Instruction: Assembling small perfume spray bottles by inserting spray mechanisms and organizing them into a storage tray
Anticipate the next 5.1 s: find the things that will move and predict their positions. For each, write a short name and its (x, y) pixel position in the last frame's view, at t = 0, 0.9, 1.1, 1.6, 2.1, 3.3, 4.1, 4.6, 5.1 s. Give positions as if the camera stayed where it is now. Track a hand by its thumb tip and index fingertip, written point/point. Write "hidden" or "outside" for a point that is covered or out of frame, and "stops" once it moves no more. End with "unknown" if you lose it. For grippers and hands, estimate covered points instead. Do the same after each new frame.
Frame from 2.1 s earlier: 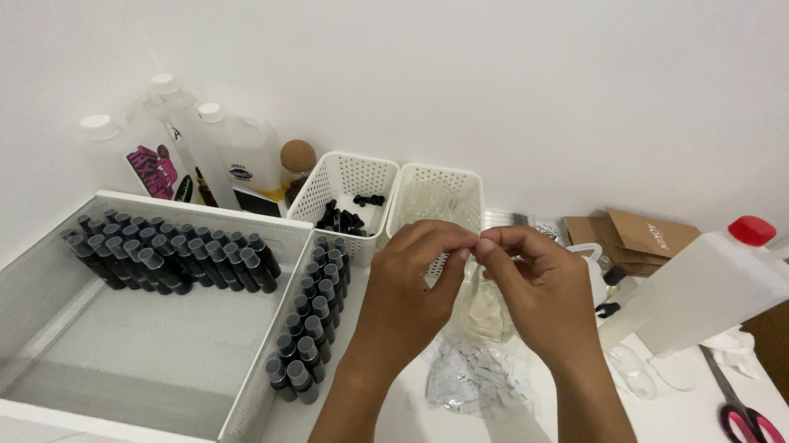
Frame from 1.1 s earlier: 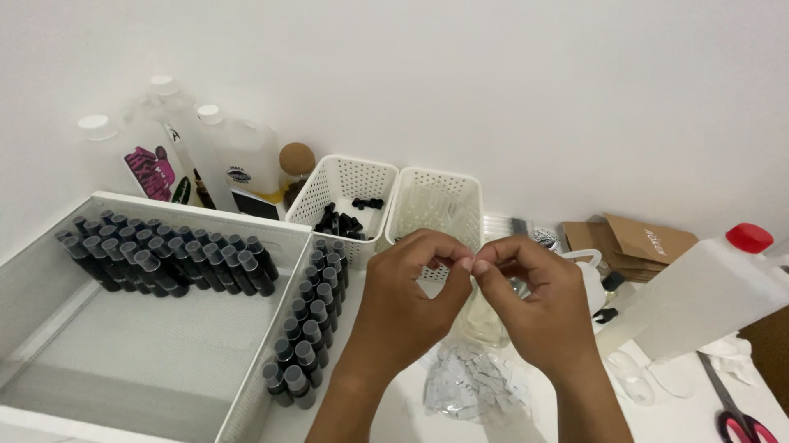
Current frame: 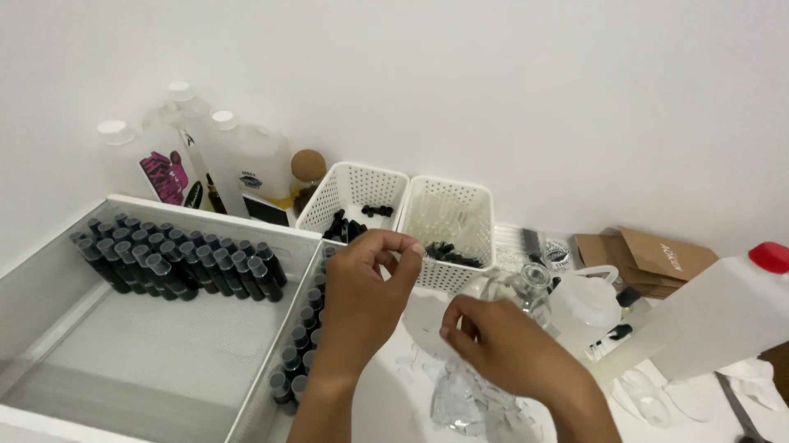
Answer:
black spray bottle with clear cap: (302, 391) (302, 391) (302, 391) (302, 391) (302, 391) (306, 409) (429, 357) (463, 280) (469, 215)
small clear sticker with white lettering: (423, 250) (479, 261) (486, 256) (479, 268) (480, 262) (593, 278) (482, 267) (514, 234) (544, 220)
left hand: (416, 250)/(418, 259) (476, 266)/(477, 265) (474, 267)/(483, 257) (471, 263)/(470, 265) (468, 255)/(467, 263) (300, 378)/(295, 377) (418, 310)/(413, 290) (466, 232)/(463, 214) (475, 250)/(478, 222)
right hand: (446, 330)/(445, 341) (488, 265)/(473, 269) (496, 261)/(490, 266) (494, 274)/(488, 277) (499, 267)/(494, 261) (623, 260)/(631, 251) (458, 379)/(475, 273) (481, 305)/(510, 238) (522, 258)/(544, 223)

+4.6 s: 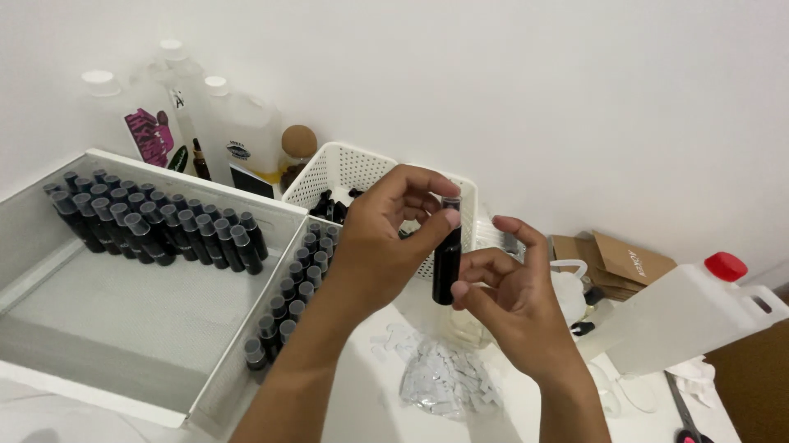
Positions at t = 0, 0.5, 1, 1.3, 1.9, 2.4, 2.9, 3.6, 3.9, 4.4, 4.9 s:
black spray bottle with clear cap: (446, 255) (456, 194) (434, 186) (445, 192) (453, 196) (458, 194) (457, 194) (453, 193) (451, 193) (453, 189) (464, 199)
small clear sticker with white lettering: (497, 221) (526, 211) (457, 228) (459, 223) (453, 228) (454, 228) (451, 227) (446, 227) (445, 226) (444, 226) (447, 232)
left hand: (453, 213)/(451, 195) (459, 233)/(464, 208) (436, 228)/(438, 208) (445, 230)/(452, 212) (452, 231)/(462, 202) (457, 231)/(464, 197) (453, 230)/(471, 207) (447, 230)/(463, 206) (445, 231)/(459, 205) (444, 230)/(464, 206) (436, 223)/(472, 213)
right hand: (459, 287)/(492, 226) (502, 245)/(526, 215) (473, 226)/(460, 222) (474, 224)/(467, 228) (471, 228)/(461, 237) (471, 228)/(463, 235) (469, 228)/(459, 236) (462, 227)/(456, 238) (461, 227)/(455, 235) (467, 221)/(464, 219) (458, 230)/(461, 240)

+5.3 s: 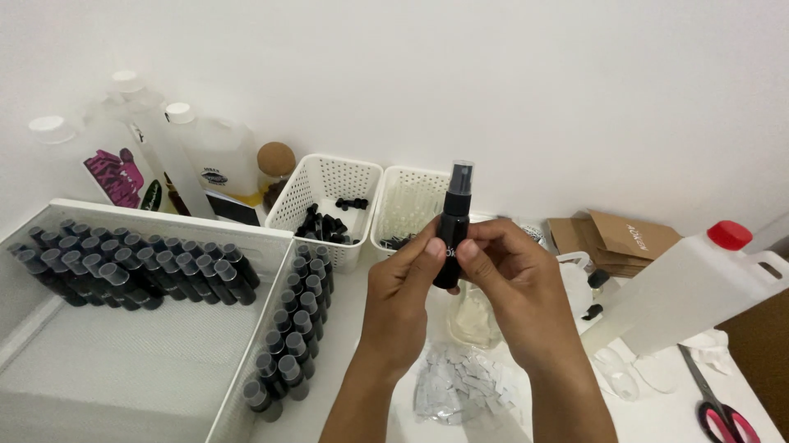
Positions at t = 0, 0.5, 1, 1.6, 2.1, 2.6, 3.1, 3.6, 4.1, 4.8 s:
black spray bottle with clear cap: (454, 224) (468, 228) (458, 226) (471, 225) (427, 241) (112, 266) (148, 291) (152, 286) (141, 295) (141, 295)
small clear sticker with white lettering: (450, 251) (452, 253) (455, 255) (465, 258) hidden hidden hidden hidden hidden hidden
left hand: (437, 244)/(451, 212) (456, 254)/(460, 214) (441, 247)/(457, 212) (451, 251)/(471, 214) (443, 248)/(422, 224) (121, 276)/(109, 241) (145, 284)/(135, 265) (165, 286)/(154, 264) (216, 340)/(219, 315) (214, 363)/(215, 336)
right hand: (462, 244)/(458, 245) (473, 253)/(466, 245) (469, 250)/(458, 248) (477, 249)/(477, 255) (448, 282)/(447, 262) (488, 255)/(477, 238) (479, 259)/(470, 241) (570, 276)/(564, 295) (502, 416)/(499, 416) (503, 407)/(498, 408)

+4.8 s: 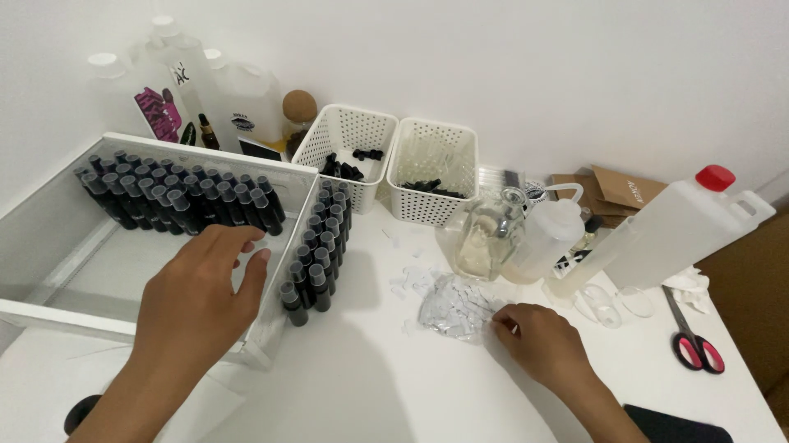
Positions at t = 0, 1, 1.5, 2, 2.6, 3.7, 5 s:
small clear sticker with white lettering: hidden (466, 250) (461, 195) (466, 173) (464, 173) (468, 179) (460, 182)
left hand: (261, 257)/(259, 239) (461, 268)/(459, 248) (455, 191)/(451, 207) (455, 175)/(467, 163) (450, 176)/(462, 167) (444, 189)/(467, 172) (458, 177)/(455, 181)
right hand: (500, 325)/(496, 329) (473, 252)/(477, 235) (469, 195)/(471, 199) (477, 168)/(475, 173) (471, 176)/(469, 178) (476, 177)/(473, 180) (465, 186)/(465, 190)

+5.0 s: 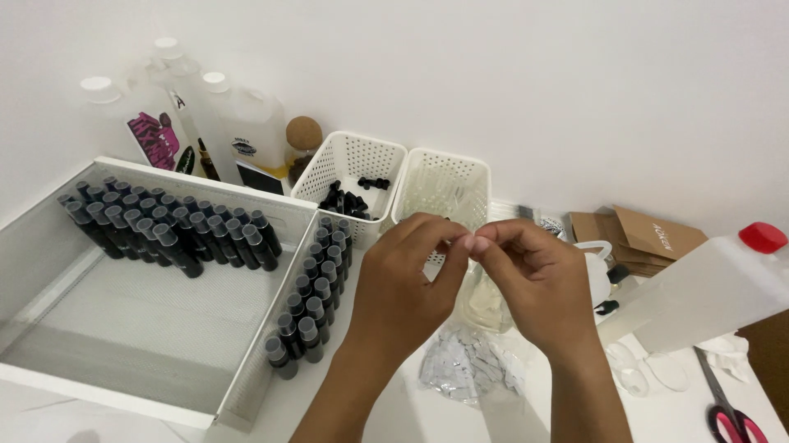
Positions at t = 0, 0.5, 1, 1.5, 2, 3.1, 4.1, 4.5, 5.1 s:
black spray bottle with clear cap: (311, 340) (311, 340) (311, 340) (311, 340) (311, 340) (311, 340) (325, 338) (430, 271) (436, 198)
small clear sticker with white lettering: (471, 241) (433, 227) (415, 217) (417, 216) (455, 236) (463, 232) (508, 213) (457, 221) (508, 202)
left hand: (468, 240)/(464, 243) (428, 229)/(430, 242) (409, 218)/(412, 227) (410, 217)/(415, 226) (454, 233)/(445, 230) (450, 234)/(445, 226) (343, 349)/(320, 345) (411, 240)/(394, 242) (437, 203)/(434, 198)
right hand: (476, 243)/(475, 247) (471, 262)/(472, 261) (448, 300)/(444, 301) (444, 289)/(439, 298) (463, 241)/(450, 232) (480, 232)/(484, 230) (502, 252)/(509, 219) (436, 304)/(450, 229) (523, 208)/(508, 208)

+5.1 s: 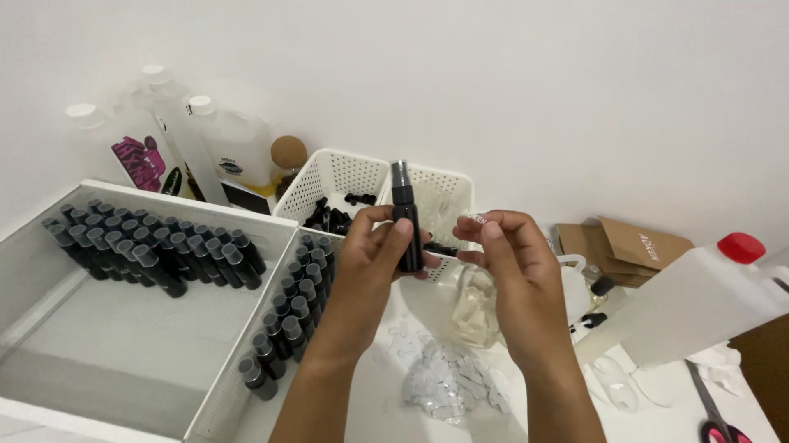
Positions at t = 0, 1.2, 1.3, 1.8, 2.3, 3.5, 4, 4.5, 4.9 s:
black spray bottle with clear cap: (406, 218) (428, 231) (426, 231) (426, 230) (425, 229) (423, 230) (423, 229) (419, 225) (434, 224)
small clear sticker with white lettering: (477, 220) (433, 243) (432, 245) (433, 247) (431, 249) (430, 249) (430, 248) (427, 246) hidden
left hand: (406, 223)/(407, 217) (425, 257)/(432, 226) (424, 254)/(431, 226) (421, 245)/(432, 228) (418, 243)/(430, 228) (417, 244)/(428, 228) (415, 245)/(427, 229) (408, 242)/(421, 225) (419, 246)/(436, 222)
right hand: (491, 226)/(477, 226) (444, 247)/(441, 250) (444, 247)/(439, 251) (442, 248)/(439, 252) (440, 251)/(438, 253) (441, 249)/(437, 250) (439, 249)/(436, 249) (461, 240)/(454, 243) (440, 249)/(452, 224)

